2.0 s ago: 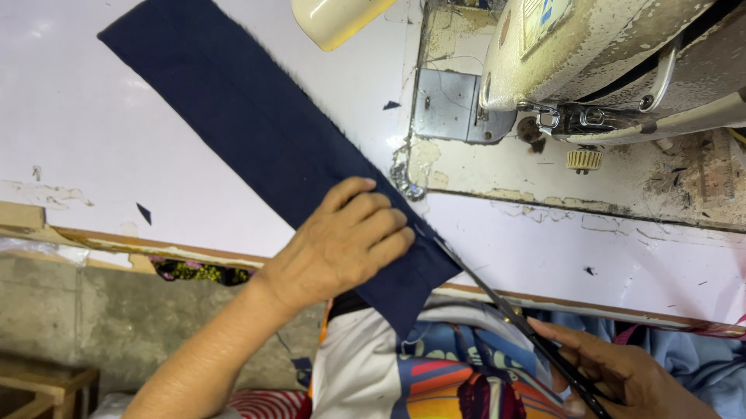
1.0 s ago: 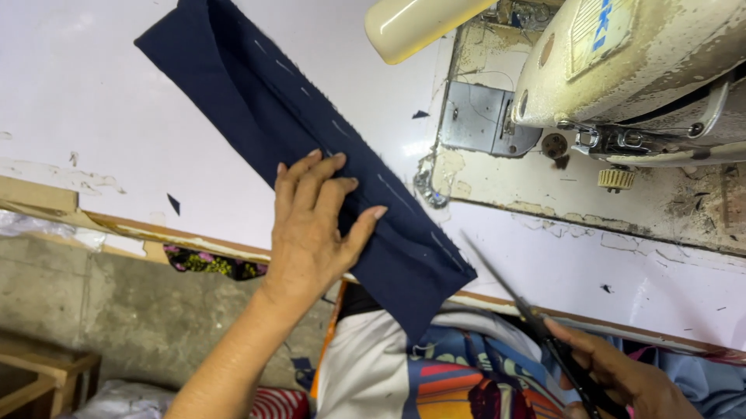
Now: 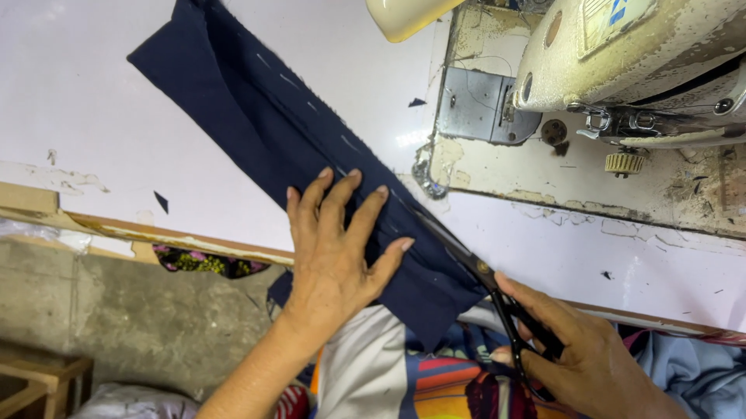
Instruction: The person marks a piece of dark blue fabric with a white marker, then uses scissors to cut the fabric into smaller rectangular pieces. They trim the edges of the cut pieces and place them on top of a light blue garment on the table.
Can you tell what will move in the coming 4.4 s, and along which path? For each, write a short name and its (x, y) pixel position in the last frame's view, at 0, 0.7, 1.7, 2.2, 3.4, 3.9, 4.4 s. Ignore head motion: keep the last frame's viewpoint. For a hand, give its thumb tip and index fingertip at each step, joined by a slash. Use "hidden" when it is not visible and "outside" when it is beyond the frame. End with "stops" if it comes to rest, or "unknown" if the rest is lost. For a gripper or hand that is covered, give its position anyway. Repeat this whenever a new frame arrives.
dark blue fabric strip: (312, 169) (308, 171) (307, 166) (292, 154) (286, 107) (307, 100) (307, 100)
black tailor scissors: (499, 297) (474, 277) (528, 254) (553, 320) (651, 221) (682, 218) (682, 218)
left hand: (409, 240)/(383, 192) (409, 244)/(378, 195) (375, 207)/(336, 157) (356, 188)/(317, 138) (358, 139)/(306, 74) (315, 144)/(315, 74) (548, 11)/(533, 43)
right hand: (506, 353)/(498, 275) (477, 336)/(474, 261) (547, 331)/(543, 257) (595, 396)/(569, 322) (639, 270)/(652, 226) (537, 363)/(532, 348) outside

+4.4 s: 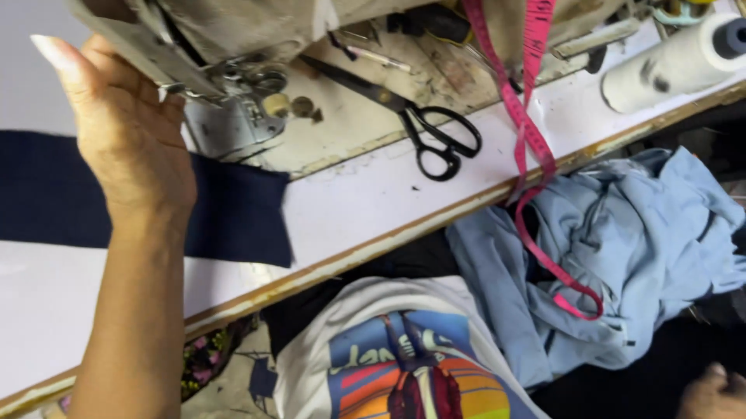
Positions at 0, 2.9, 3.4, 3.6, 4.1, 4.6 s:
dark blue fabric strip: (87, 196) (87, 196) (87, 196) (87, 196) (86, 206) (176, 223)
pink measuring tape: (530, 145) (530, 145) (467, 140) (532, 200) (459, 133) (459, 133)
light blue garment: (618, 250) hidden hidden hidden outside outside
right hand: (708, 362)/(723, 369) (144, 209)/(106, 199) (438, 231)/(427, 230) (559, 183)/(561, 174) (262, 191)/(225, 189) (359, 264)/(338, 234)

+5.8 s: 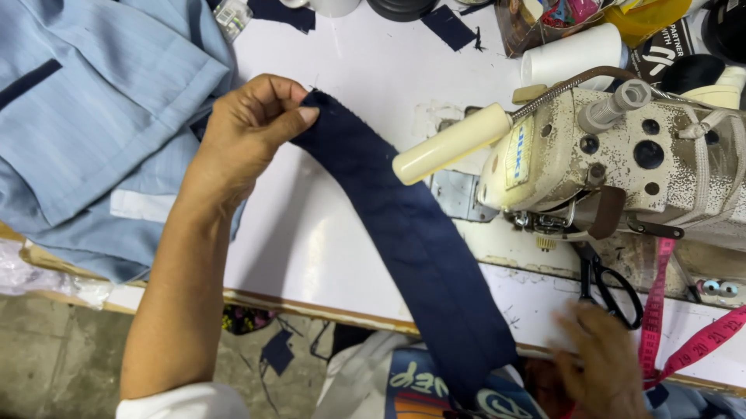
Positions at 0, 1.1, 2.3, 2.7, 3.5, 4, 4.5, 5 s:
dark blue fabric strip: (414, 233) (474, 289) (483, 277) (490, 277) (495, 272) (375, 249) (340, 209) (395, 267)
black tailor scissors: (600, 279) (551, 337) (485, 311) (511, 314) (494, 302) (581, 289) (586, 262) (586, 262)
left hand: (313, 113)/(303, 103) (402, 242)/(405, 222) (426, 259)/(423, 246) (419, 247)/(414, 234) (433, 258)/(426, 245) (253, 145)/(237, 133) (242, 98)/(234, 87) (346, 167)/(334, 156)
right hand: (551, 347)/(555, 318) (556, 405)/(559, 331) (480, 368)/(492, 298) (506, 384)/(516, 301) (490, 359)/(501, 292) (583, 334)/(591, 284) (462, 341)/(450, 312) (450, 341)/(441, 322)

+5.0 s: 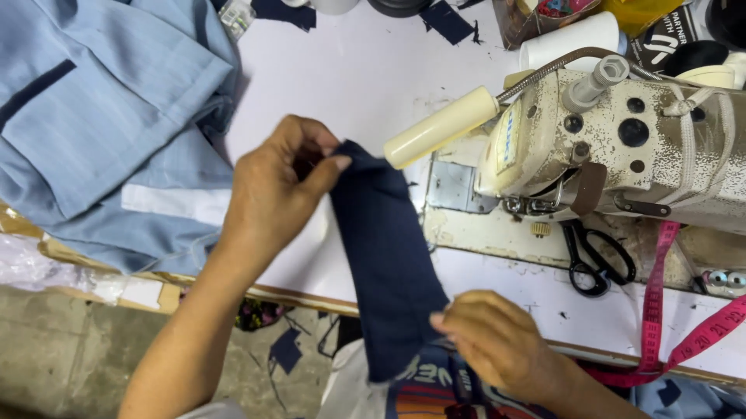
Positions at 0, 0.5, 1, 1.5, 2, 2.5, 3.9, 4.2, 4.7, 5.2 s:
dark blue fabric strip: (387, 256) (413, 266) (416, 269) (415, 268) (407, 263) (345, 264) (372, 251) (379, 250) (381, 254) (401, 261)
left hand: (342, 162)/(330, 151) (412, 253)/(425, 234) (420, 258)/(439, 245) (422, 283)/(445, 251) (423, 276)/(430, 260) (305, 223)/(307, 212) (318, 201)/(313, 188) (325, 204)/(321, 193) (327, 208)/(322, 194) (342, 221)/(324, 195)
right hand: (448, 334)/(438, 314) (440, 263)/(451, 252) (445, 270)/(458, 262) (445, 277)/(461, 269) (442, 278)/(448, 269) (431, 291)/(437, 274) (470, 259)/(472, 246) (470, 254)/(471, 241) (472, 257)/(471, 244) (496, 260)/(497, 247)

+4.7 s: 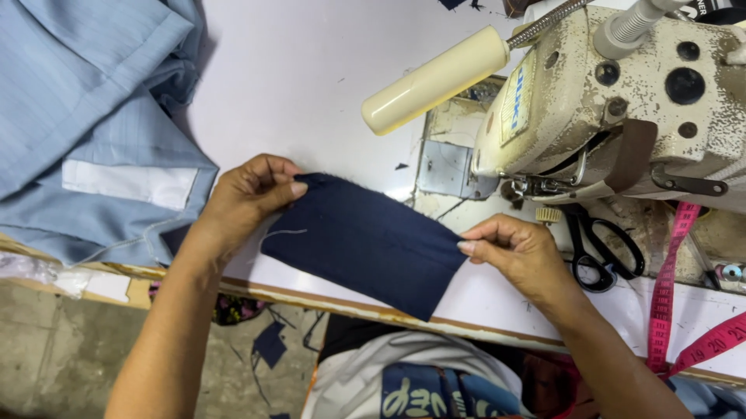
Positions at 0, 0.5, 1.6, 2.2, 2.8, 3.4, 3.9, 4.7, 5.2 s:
dark blue fabric strip: (365, 242) (386, 252) (357, 258) (354, 253) (351, 256) (350, 256) (357, 253) (354, 252) (342, 228)
black tailor scissors: (594, 244) (594, 244) (594, 244) (594, 244) (594, 244) (584, 285) (515, 311) (494, 301) (562, 274)
left hand: (304, 190)/(299, 173) (319, 203)/(299, 173) (444, 273)/(443, 253) (445, 266)/(444, 251) (445, 267)/(448, 251) (444, 257)/(447, 248) (443, 245)/(447, 238) (443, 246)/(448, 242) (440, 217)/(441, 200)
right hand: (466, 247)/(466, 233) (493, 250)/(494, 237) (454, 266)/(455, 250) (459, 260)/(458, 252) (533, 264)/(544, 234) (602, 312)/(594, 289) (519, 384)/(524, 302) (495, 368)/(503, 294) (569, 336)/(577, 280)

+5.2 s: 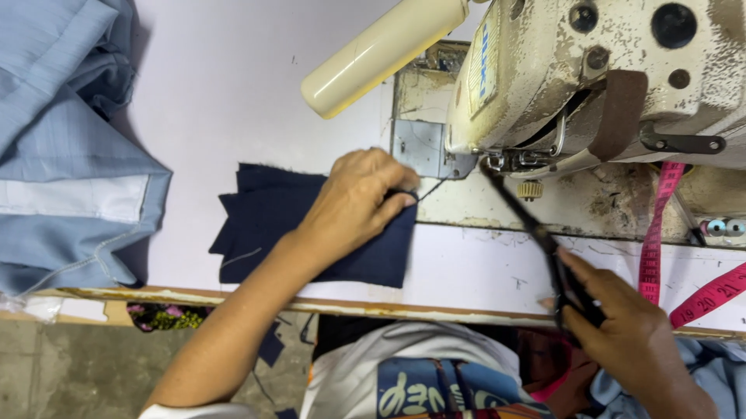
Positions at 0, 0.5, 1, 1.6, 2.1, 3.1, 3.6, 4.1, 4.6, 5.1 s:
dark blue fabric strip: (309, 223) (321, 235) (321, 235) (314, 239) (317, 232) (320, 232) (318, 234) (325, 230) (322, 234) (317, 233)
black tailor scissors: (548, 247) (594, 220) stops
left hand: (416, 200)/(415, 182) (491, 300)/(484, 217) (371, 286)/(382, 249) (272, 261)/(247, 235) (342, 241)/(342, 233) (312, 249)/(330, 243) (330, 255)/(328, 229) (245, 240)/(251, 236) (192, 279)/(174, 284) (251, 223)/(232, 210)
right hand: (559, 309)/(564, 251) (605, 240)/(595, 204) (464, 276)/(449, 238) (381, 314)/(371, 282) (380, 297)/(372, 274) (382, 290)/(374, 271) (380, 289)/(374, 271) (382, 286)/(376, 271) (369, 283)/(358, 252) (357, 279)/(362, 254)

